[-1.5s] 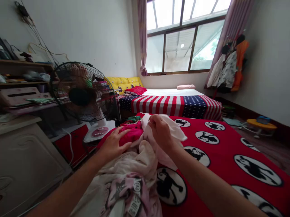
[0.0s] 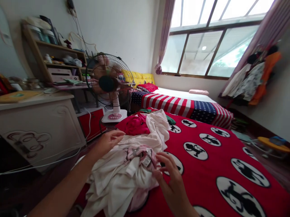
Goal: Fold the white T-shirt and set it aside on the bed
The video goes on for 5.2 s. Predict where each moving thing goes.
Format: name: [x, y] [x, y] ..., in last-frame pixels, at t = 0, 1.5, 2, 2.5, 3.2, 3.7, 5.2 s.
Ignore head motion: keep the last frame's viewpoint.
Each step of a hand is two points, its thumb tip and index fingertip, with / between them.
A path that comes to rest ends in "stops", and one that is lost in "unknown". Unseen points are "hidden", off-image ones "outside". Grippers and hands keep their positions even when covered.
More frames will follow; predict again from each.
white T-shirt with pink print: [125, 175] hidden [210, 164] [210, 164] [204, 164] [193, 163] [188, 160]
bunch of cream and pale pink clothes: [138, 143] [140, 163] [112, 149] [115, 148] [128, 146] stops
left hand: [124, 137]/[125, 135] [141, 171]/[149, 151] [113, 142]/[120, 139] [135, 157]/[140, 149] [183, 163]/[186, 159] [181, 163]/[180, 150] [154, 130]/[152, 129]

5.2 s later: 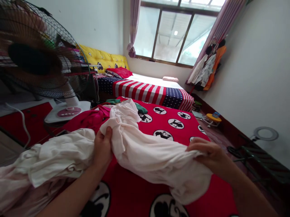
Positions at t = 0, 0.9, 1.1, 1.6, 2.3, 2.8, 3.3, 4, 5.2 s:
white T-shirt with pink print: [152, 157] [157, 164] [155, 159] [162, 154] [168, 158] [160, 157] [154, 157] [153, 155] [150, 147]
left hand: [113, 127]/[113, 126] outside [137, 212]/[133, 204] [146, 173]/[146, 165] [153, 172]/[151, 173] [140, 161]/[139, 156] [131, 138]/[131, 140] [128, 150]/[135, 149] [107, 128]/[107, 129]
right hand: [191, 153]/[188, 151] [185, 151]/[185, 138] [185, 153]/[188, 141] [192, 155]/[189, 150] [211, 153]/[213, 153] [193, 151]/[193, 151] [184, 167]/[183, 158] [184, 167]/[182, 155] [165, 167]/[163, 157]

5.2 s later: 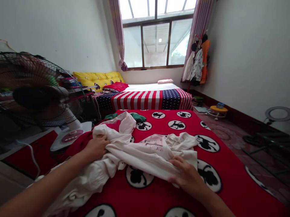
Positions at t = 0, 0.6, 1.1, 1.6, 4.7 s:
white T-shirt with pink print: [152, 156] [153, 153] [166, 156] [177, 159] [169, 161]
left hand: [107, 145]/[107, 146] [100, 153]/[109, 141] unknown
right hand: [170, 176]/[167, 165] [202, 142]/[199, 142] unknown

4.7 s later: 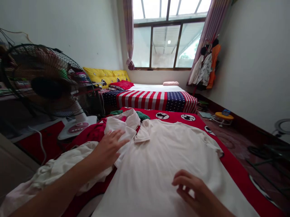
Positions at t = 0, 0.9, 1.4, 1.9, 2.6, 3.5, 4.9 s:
plain white garment: [122, 127] [119, 132] [112, 133] stops
left hand: [117, 153]/[130, 143] [106, 131]/[111, 129] [145, 141]/[151, 132] [145, 134]/[142, 126] [145, 126]/[145, 123] [148, 128]/[145, 123] [149, 128]/[146, 123]
right hand: [181, 189]/[177, 189] [164, 181]/[163, 185] [165, 181]/[163, 185] [166, 182]/[162, 184] [167, 186]/[161, 184] [223, 140]/[223, 142] [178, 141]/[179, 133]

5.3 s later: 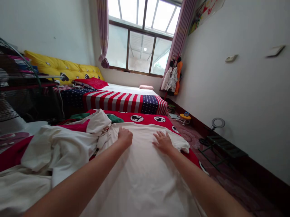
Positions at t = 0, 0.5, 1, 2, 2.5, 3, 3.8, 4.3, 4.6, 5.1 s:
white T-shirt with pink print: [143, 166] [144, 172] [145, 185] [145, 190] [143, 186] [140, 187] [142, 184] [143, 189] [142, 178] [142, 165]
left hand: [132, 138]/[131, 136] [133, 168]/[133, 155] [133, 170]/[132, 156] outside outside outside outside outside unknown
right hand: [154, 140]/[154, 134] [185, 149]/[182, 146] [193, 171]/[193, 170] outside outside outside outside unknown

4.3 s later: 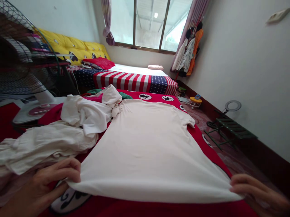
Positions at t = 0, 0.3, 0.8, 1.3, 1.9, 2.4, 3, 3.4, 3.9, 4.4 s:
white T-shirt with pink print: [150, 148] [149, 142] [149, 135] [149, 135] [149, 135] [149, 135] [149, 135] [150, 126] [154, 126] [156, 133]

